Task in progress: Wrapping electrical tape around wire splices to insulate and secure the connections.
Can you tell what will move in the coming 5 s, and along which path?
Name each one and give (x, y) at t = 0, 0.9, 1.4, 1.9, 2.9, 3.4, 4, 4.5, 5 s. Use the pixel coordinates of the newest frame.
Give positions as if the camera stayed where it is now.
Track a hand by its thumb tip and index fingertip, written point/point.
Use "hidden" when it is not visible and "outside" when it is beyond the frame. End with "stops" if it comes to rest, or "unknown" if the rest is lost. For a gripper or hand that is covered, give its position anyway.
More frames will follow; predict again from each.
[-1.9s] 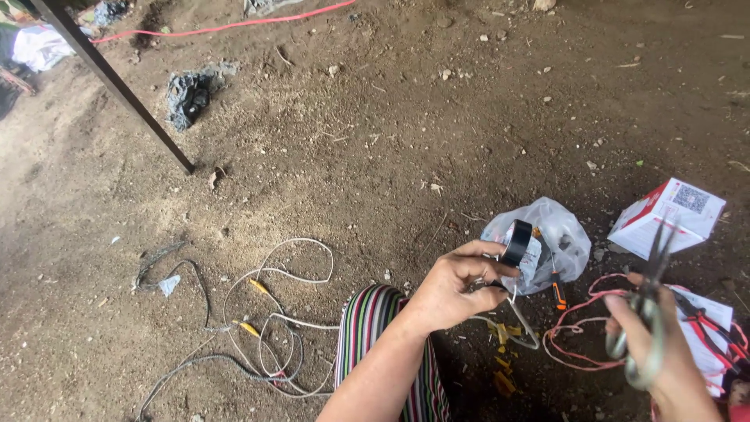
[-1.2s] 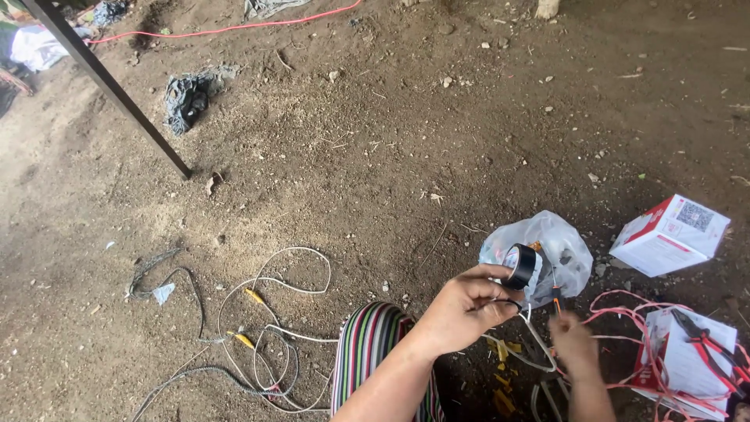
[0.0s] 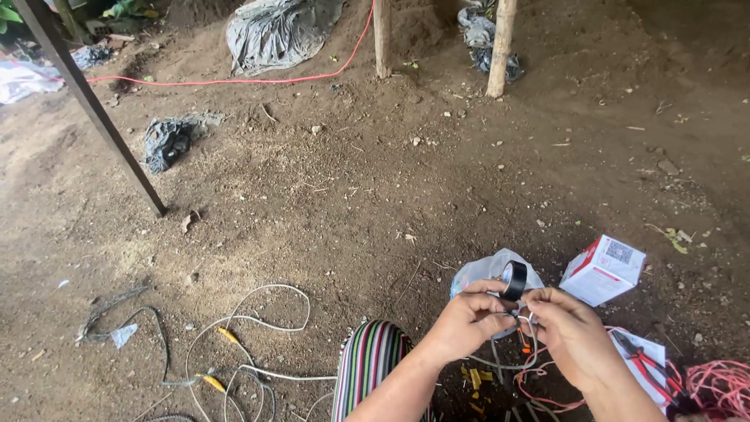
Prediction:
roll of black electrical tape: (513, 280) (528, 296) (524, 293) (515, 292) (517, 293) (517, 294) (510, 288) (515, 291) (529, 306)
white cable with spliced wires: (524, 318) (528, 340) (530, 342) (525, 338) (525, 335) (525, 335) (525, 328) (524, 338) (523, 345)
left hand: (507, 321)/(502, 326) (515, 338)/(516, 340) (513, 336)/(509, 341) (507, 328)/(509, 335) (511, 336)/(513, 334) (511, 331)/(511, 334) (508, 326)/(507, 328) (513, 331)/(511, 332) (526, 353)/(523, 347)
right hand: (536, 303)/(527, 303) (537, 347)/(527, 344) (549, 327)/(538, 329) (542, 341)/(526, 328) (524, 352)/(526, 328) (526, 347)/(526, 329) (533, 339)/(522, 322) (539, 337)/(531, 327) (538, 340)/(536, 333)

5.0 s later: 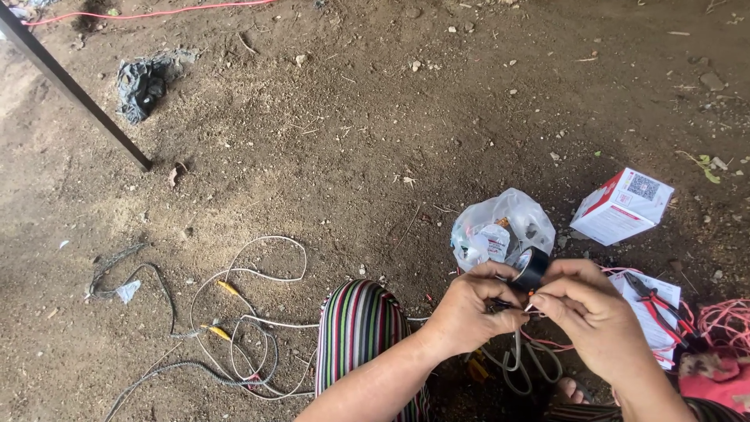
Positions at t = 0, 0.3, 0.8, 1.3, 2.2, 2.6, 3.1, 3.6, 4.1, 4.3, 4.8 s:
roll of black electrical tape: (529, 268) (526, 268) (526, 264) (532, 266) (535, 274) (537, 282) (529, 288) (506, 281) (464, 249) (514, 274) (522, 261)
white cable with spliced wires: (519, 312) (520, 310) (521, 309) (525, 310) (533, 321) (536, 328) (529, 333) (519, 345) (533, 354) (539, 358) (536, 304)
left hand: (521, 321)/(518, 315) (520, 321)/(515, 315) (523, 318)/(516, 311) (523, 319)/(518, 314) (524, 332)/(518, 323) (516, 342)/(512, 335) (506, 342)/(500, 336) (494, 330)/(499, 316) (458, 283)/(472, 252) (501, 322)/(511, 309) (509, 300)/(520, 297)
right hand: (538, 305)/(536, 297) (575, 287)/(562, 281) (528, 309)/(523, 296) (536, 299)/(535, 299) (546, 315)/(547, 309) (558, 325)/(572, 332) (555, 331)/(573, 334) (556, 334)/(571, 338) (565, 339)/(572, 338) (595, 335)/(603, 341) (551, 290)/(565, 292)

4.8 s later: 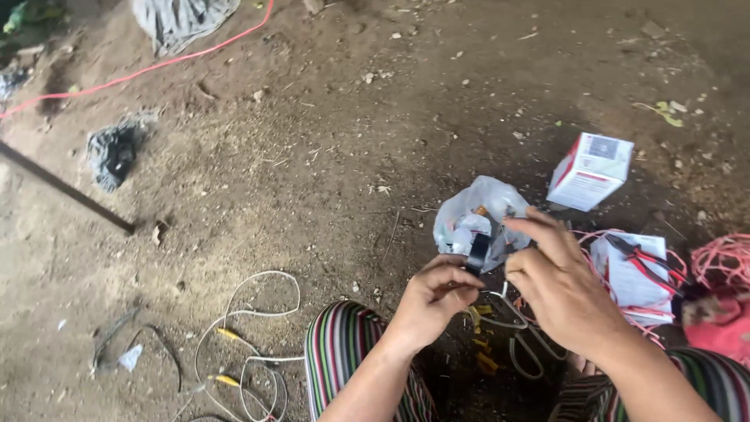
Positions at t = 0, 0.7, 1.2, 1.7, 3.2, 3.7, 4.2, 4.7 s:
roll of black electrical tape: (477, 253) (471, 272) (472, 276) (477, 278) (474, 275) (468, 272) (464, 270) (463, 278)
white cable with spliced wires: (497, 293) (467, 304) (466, 306) (470, 304) (469, 302) (482, 294) (467, 298) (465, 305)
left hand: (473, 294)/(481, 289) (465, 303)/(466, 299) (466, 312)/(468, 304) (463, 305)/(472, 305) (472, 311)/(471, 306) (465, 301)/(466, 298) (458, 295)/(461, 294) (456, 309)/(458, 303)
right hand: (507, 277)/(520, 276) (474, 312)/(471, 303) (474, 308)/(467, 299) (476, 299)/(477, 293) (470, 302)/(476, 300) (501, 301)/(499, 298) (477, 308)/(475, 300) (475, 315)/(477, 307)

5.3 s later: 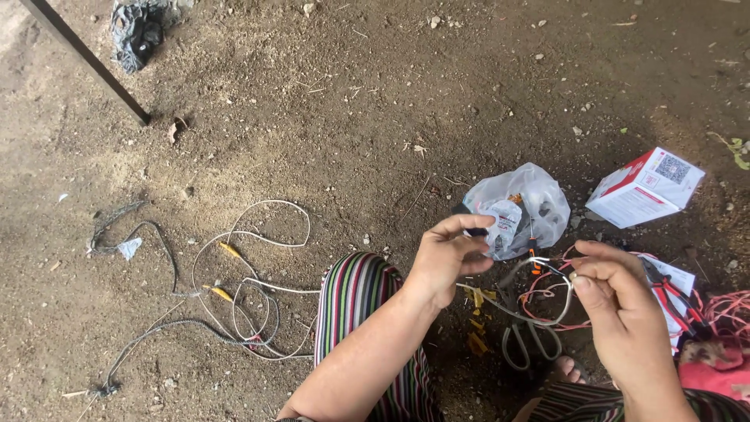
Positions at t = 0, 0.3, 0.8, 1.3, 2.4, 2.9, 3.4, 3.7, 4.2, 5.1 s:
roll of black electrical tape: (476, 232) (499, 245) (503, 233) (509, 234) (497, 233) (504, 228) (513, 236) stops
white cable with spliced wires: (544, 263) (550, 266) (546, 267) (544, 271) (524, 281) (536, 274) (540, 276) (541, 277) (540, 279) (538, 289)
left hand: (475, 241)/(490, 225) (517, 268)/(526, 258) (526, 264)/(533, 261) (530, 265)/(532, 267) (522, 264)/(518, 269) (526, 270)/(524, 270) (531, 280)/(530, 279) (532, 283)/(533, 280) (534, 286)/(534, 284) (531, 285)/(530, 288)
right hand: (577, 286)/(573, 280) (583, 282)/(584, 276) (572, 284)/(576, 279) (568, 286)/(562, 273) (537, 304)/(534, 286) (549, 291)/(547, 278) (544, 292)/(557, 247) (547, 296)/(548, 277) (545, 295)/(550, 281) (549, 294)/(540, 261)

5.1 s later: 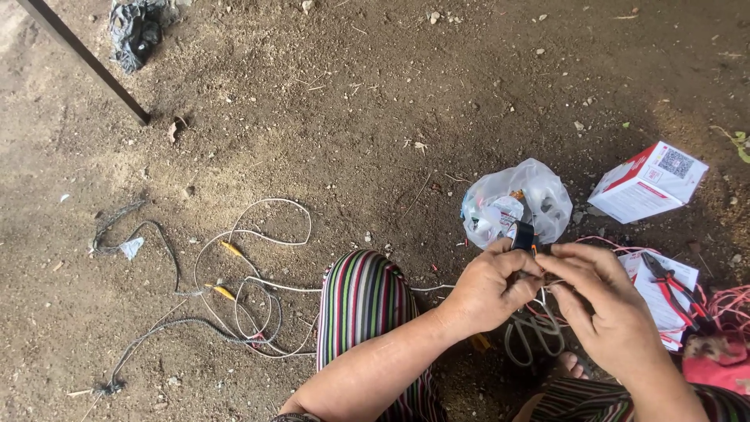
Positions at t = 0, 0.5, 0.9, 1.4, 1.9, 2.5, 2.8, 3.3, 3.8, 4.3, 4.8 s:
roll of black electrical tape: (521, 237) (524, 246) (527, 247) (522, 246) (525, 249) (520, 246) (518, 246) (532, 262) (523, 250) (516, 244) (515, 243)
white cable with spliced wires: (543, 288) (537, 288) (542, 292) (544, 293) (546, 296) (541, 293) (541, 292) (548, 305) (544, 298) (539, 291) (537, 290)
left hand: (534, 284)/(534, 288) (535, 291)/(534, 289) (532, 304)/(536, 288) (528, 299)/(536, 289) (529, 294)/(535, 293) (524, 293)/(532, 288) (524, 299)/(530, 290) (539, 307)/(532, 308) (527, 299)/(532, 299) (522, 295)/(530, 290) (523, 293)/(529, 290)
right hand: (553, 294)/(544, 260) (551, 297)/(545, 280) (556, 296)/(553, 282) (554, 296)/(556, 288) (556, 298)/(555, 300) (556, 301)/(551, 285) (554, 292)/(554, 286) (561, 305)/(561, 309) (557, 308)/(551, 301) (554, 302)/(552, 290) (551, 299)/(549, 291)

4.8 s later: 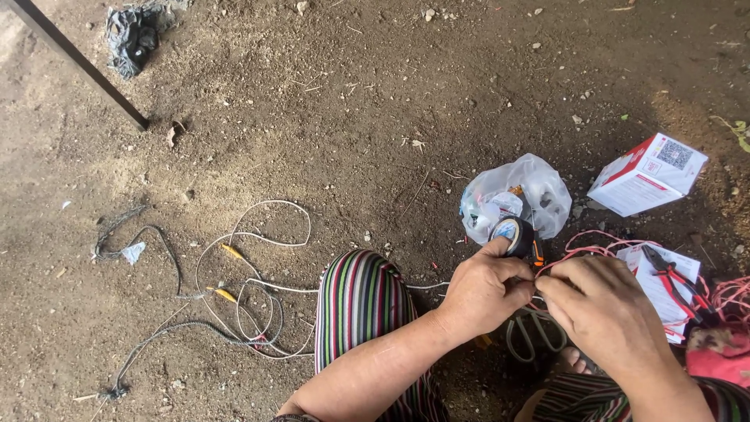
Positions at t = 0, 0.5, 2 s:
left hand: (521, 288)/(526, 285) (527, 296)/(529, 287) (512, 278)/(518, 268)
right hand: (549, 293)/(547, 285) (549, 300)/(553, 293) (552, 283)/(551, 270)

